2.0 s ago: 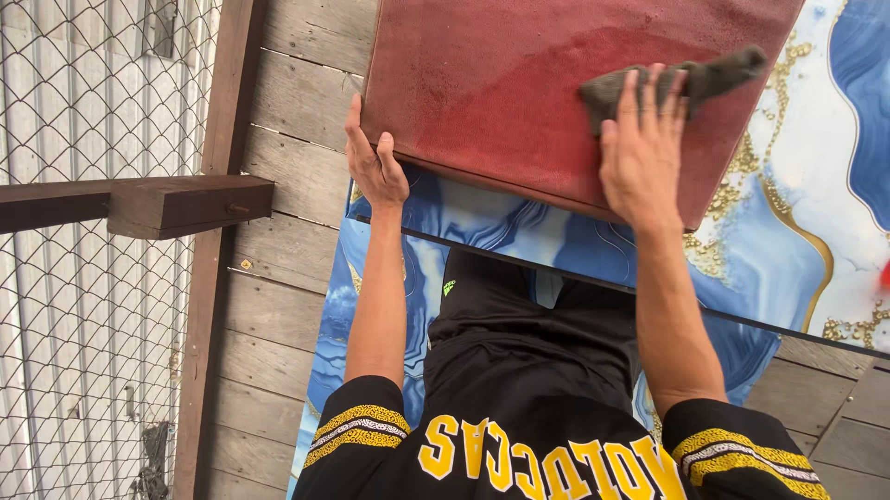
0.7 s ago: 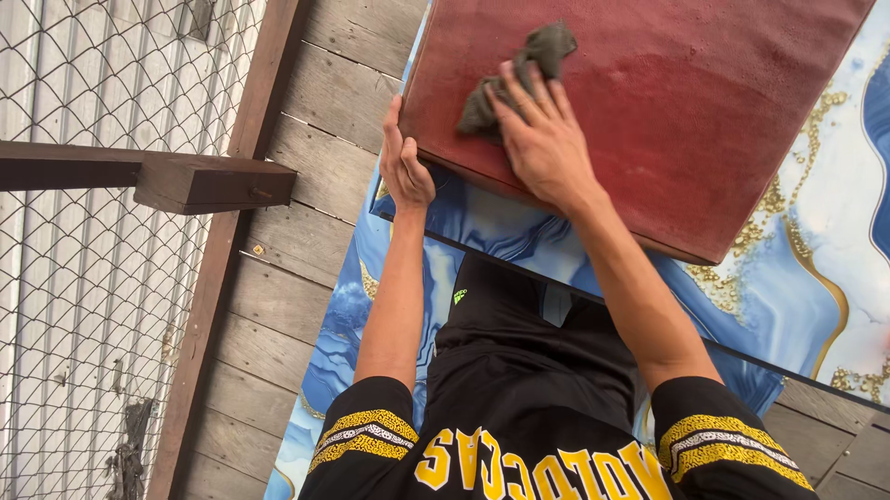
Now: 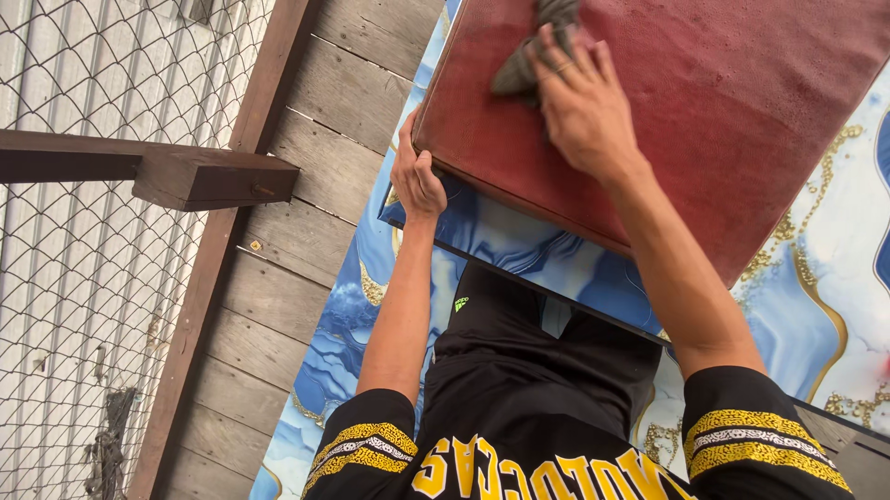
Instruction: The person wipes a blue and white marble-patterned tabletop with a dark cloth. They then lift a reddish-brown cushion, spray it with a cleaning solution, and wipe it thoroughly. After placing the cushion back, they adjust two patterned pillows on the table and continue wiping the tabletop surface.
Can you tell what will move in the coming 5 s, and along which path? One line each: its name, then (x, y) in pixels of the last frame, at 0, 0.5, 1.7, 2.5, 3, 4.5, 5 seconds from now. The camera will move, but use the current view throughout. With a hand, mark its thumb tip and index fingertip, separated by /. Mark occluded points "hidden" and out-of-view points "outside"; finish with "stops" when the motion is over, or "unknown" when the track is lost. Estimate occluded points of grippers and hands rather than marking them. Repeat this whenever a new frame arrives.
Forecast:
dark olive cleaning cloth: (540, 47) (434, 94) (739, 68) (722, 154) (887, 19) outside (853, 114)
left hand: (419, 153)/(417, 113) (418, 150)/(417, 114) (464, 150)/(467, 120) (555, 118)/(544, 101) (724, 160)/(762, 76) (778, 102)/(784, 73) (688, 209)/(733, 92)
right hand: (547, 96)/(533, 49) (436, 144)/(420, 125) (710, 112)/(705, 86) (732, 201)/(726, 184) (862, 71)/(864, 47) outside outside

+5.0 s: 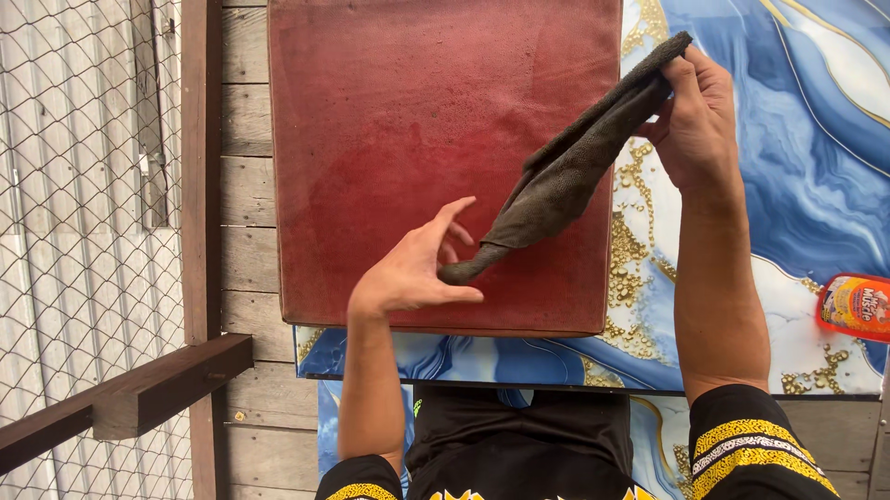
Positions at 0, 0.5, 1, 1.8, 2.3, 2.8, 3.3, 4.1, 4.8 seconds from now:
dark olive cleaning cloth: (563, 178) (519, 191) (527, 217) (518, 166) (501, 134) (351, 127) (504, 82) (334, 67) (333, 123)
left hand: (485, 293)/(475, 193) (553, 231)/(509, 188) (483, 196)/(484, 199) (430, 116)/(423, 109) (368, 177)/(357, 159) (288, 244)/(278, 228) (291, 241)/(279, 225) (289, 237)/(280, 220) (286, 236)/(270, 216)
right hand: (664, 56)/(642, 70) (542, 192)/(521, 182) (567, 206)/(555, 165) (585, 88)/(621, 51) (476, 141)/(470, 96) (307, 154)/(301, 107) (485, 82)/(500, 32) (323, 83)/(312, 35) (327, 143)/(310, 96)

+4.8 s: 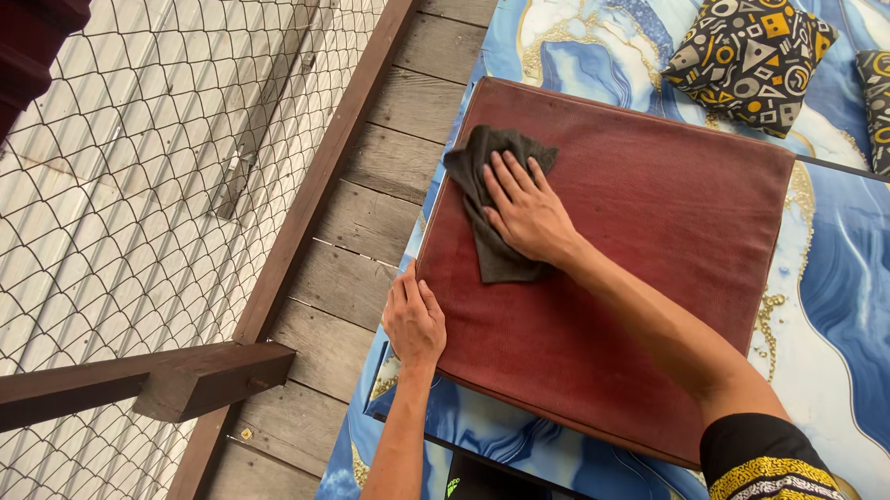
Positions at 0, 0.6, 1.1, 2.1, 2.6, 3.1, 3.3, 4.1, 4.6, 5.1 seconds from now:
dark olive cleaning cloth: (501, 197) (517, 148) (682, 167) (630, 210) (539, 281) (582, 352) (632, 405) (603, 287) (653, 236) (703, 289)
left hand: (422, 281)/(414, 258) (421, 286)/(416, 254) (418, 288)/(415, 257) (415, 286)/(412, 257) (421, 288)/(418, 263) (549, 381)/(552, 351) (532, 379)/(540, 368) (467, 282)/(463, 270) (431, 296)/(427, 274) (426, 298)/(423, 275)
right hand: (488, 212)/(489, 169) (470, 153)/(485, 113) (652, 154)/(692, 119) (651, 186)/(642, 167) (552, 273)/(559, 256) (613, 335)/(618, 302) (697, 373)/(732, 383) (542, 311)/(559, 266) (581, 233)/(617, 194) (665, 297)/(685, 260)

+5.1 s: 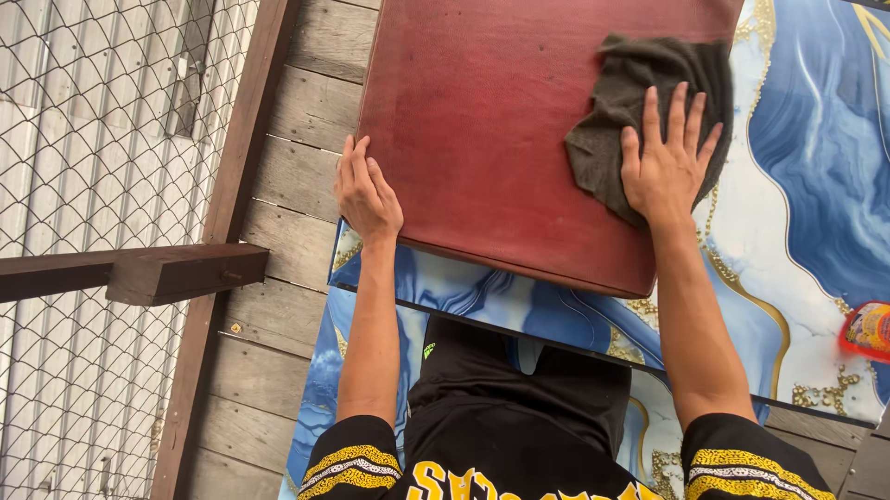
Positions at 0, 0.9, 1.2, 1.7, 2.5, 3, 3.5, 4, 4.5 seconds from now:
dark olive cleaning cloth: (647, 122) (656, 159) (613, 120) (556, 219) (426, 173) (413, 111) (488, 28) (416, 108) (407, 176)
left hand: (367, 159)/(364, 137) (367, 163)/(363, 139) (367, 165)/(363, 142) (366, 165)/(362, 141) (343, 211)/(343, 186) (349, 217)/(347, 190) stops
right hand: (609, 136)/(631, 94) (627, 175)/(662, 135) (540, 105)/(583, 64) (542, 229)/(531, 195) (410, 234)/(388, 202) (377, 157)/(368, 118) (469, 39)/outside (413, 117)/(415, 66) (398, 217)/(378, 183)

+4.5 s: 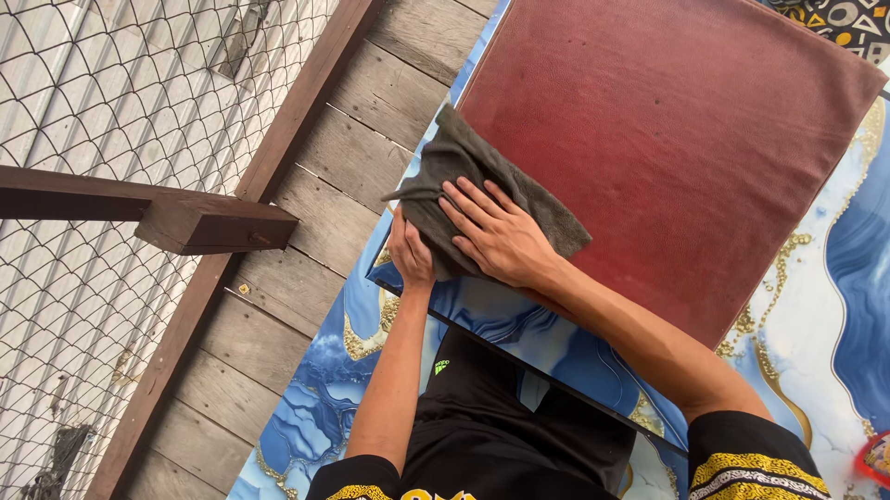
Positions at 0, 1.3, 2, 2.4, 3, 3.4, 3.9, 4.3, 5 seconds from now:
dark olive cleaning cloth: (480, 197) (586, 230) (646, 294) (599, 267) (585, 223) (580, 153) (577, 167) outside (706, 128)
left hand: (409, 218)/(410, 193) (415, 219)/(405, 193) (415, 220)/(406, 193) (412, 220)/(403, 194) (419, 216)/(409, 182) (463, 192)/(467, 155) (489, 181)/(485, 142) (476, 175)/(500, 104) (485, 190)/(500, 100)
right hand: (459, 236)/(448, 196) (526, 246)/(549, 206) (577, 308)/(579, 273) (559, 308)/(568, 266) (512, 233)/(511, 188) (505, 175)/(508, 121) (523, 200)/(514, 151) outside (646, 156)/(682, 115)

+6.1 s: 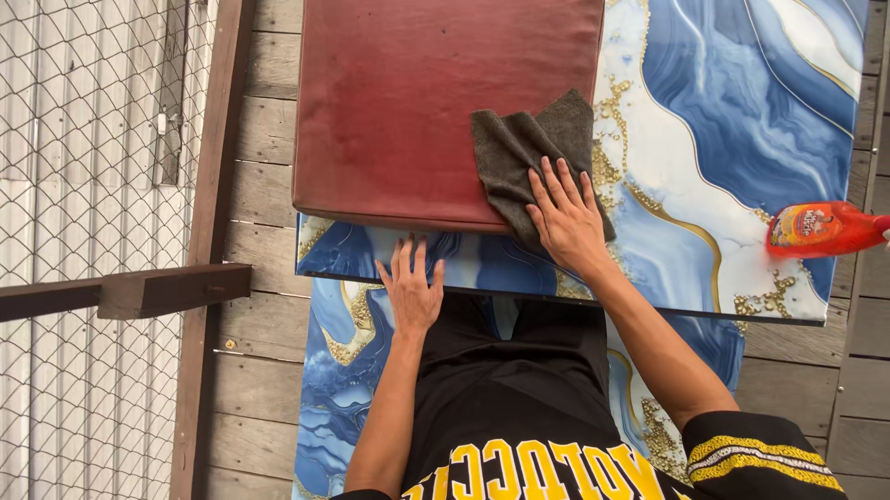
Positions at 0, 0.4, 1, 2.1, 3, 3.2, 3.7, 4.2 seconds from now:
dark olive cleaning cloth: (540, 164) (549, 192) (570, 291) outside hidden hidden hidden hidden
orange spray bottle: (823, 229) (823, 229) (823, 229) (805, 294) outside outside outside outside
left hand: (443, 259)/(427, 235) (454, 269)/(435, 239) (589, 310)/(586, 248) outside unknown
right hand: (531, 206)/(533, 169) (529, 219)/(535, 184) (608, 283)/(597, 253) outside unknown

